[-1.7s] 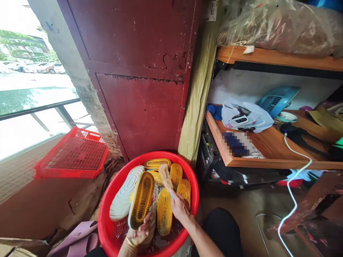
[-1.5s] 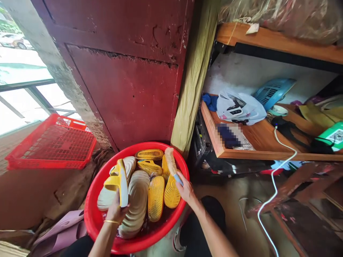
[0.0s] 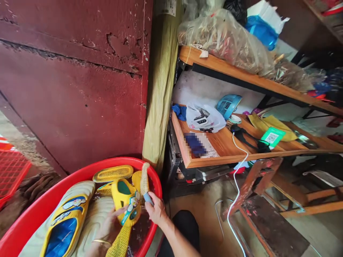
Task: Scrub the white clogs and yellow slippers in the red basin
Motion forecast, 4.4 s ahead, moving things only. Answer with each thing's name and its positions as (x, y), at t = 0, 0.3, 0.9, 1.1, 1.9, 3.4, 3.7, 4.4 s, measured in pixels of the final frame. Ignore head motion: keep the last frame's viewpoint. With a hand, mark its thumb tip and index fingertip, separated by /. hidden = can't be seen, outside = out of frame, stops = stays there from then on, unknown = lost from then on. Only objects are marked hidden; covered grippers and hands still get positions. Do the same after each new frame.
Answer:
scrub brush with blue handle: (143, 185) (139, 189) (134, 194) (135, 194) (132, 198) (116, 217) (111, 252) (122, 236)
yellow slipper with teal insole: (126, 200) (79, 223) (73, 248) (82, 250) outside (79, 225) (82, 220) (89, 212)
left hand: (130, 206)/(130, 199) (81, 219)/(87, 208) outside/(84, 245) outside/(83, 243) outside/(98, 243) (87, 219)/(78, 216) unknown

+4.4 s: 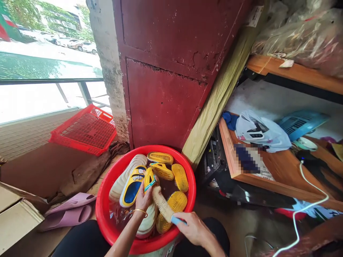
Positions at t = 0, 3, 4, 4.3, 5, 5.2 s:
scrub brush with blue handle: (165, 208) (165, 176) (164, 178) (164, 173) (167, 172) (181, 169)
yellow slipper with teal insole: (150, 178) (152, 196) (153, 185) (152, 188) (154, 189) (152, 196)
left hand: (151, 187)/(148, 180) (148, 193)/(147, 193) (144, 191)/(147, 189) (142, 193)/(146, 189) (142, 196)/(145, 193) (141, 211)/(142, 200)
right hand: (176, 223)/(171, 224) (167, 196)/(165, 187) (164, 199)/(163, 189) (166, 191)/(164, 183) (174, 186)/(172, 179) (181, 185)/(182, 179)

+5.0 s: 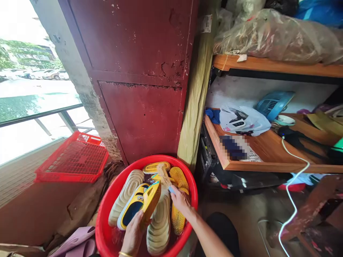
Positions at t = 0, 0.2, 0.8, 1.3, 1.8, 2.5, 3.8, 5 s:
scrub brush with blue handle: (165, 180) (178, 174) (186, 170) (185, 172) (172, 181) (159, 189) hidden (156, 189)
yellow slipper with teal insole: (151, 200) (151, 209) (147, 221) stops
yellow slipper with teal insole: (166, 176) (166, 176) (166, 176) (159, 192) (154, 195) (145, 201) (142, 200) (142, 200)
left hand: (142, 211)/(146, 207) (145, 227)/(144, 215) (177, 179)/(178, 175) (146, 204)/(147, 198) (163, 197)/(160, 197) (142, 209)/(144, 201) (141, 210)/(137, 200) (152, 205)/(145, 195)
right hand: (174, 192)/(172, 185) (182, 189)/(181, 183) (188, 184)/(185, 180) (188, 185)/(186, 180) (182, 195)/(179, 190) (171, 209)/(166, 198) unknown

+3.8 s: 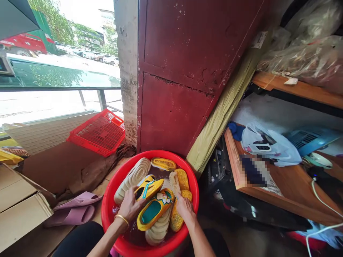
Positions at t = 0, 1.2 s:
left hand: (145, 198)/(143, 188) (154, 197)/(150, 186)

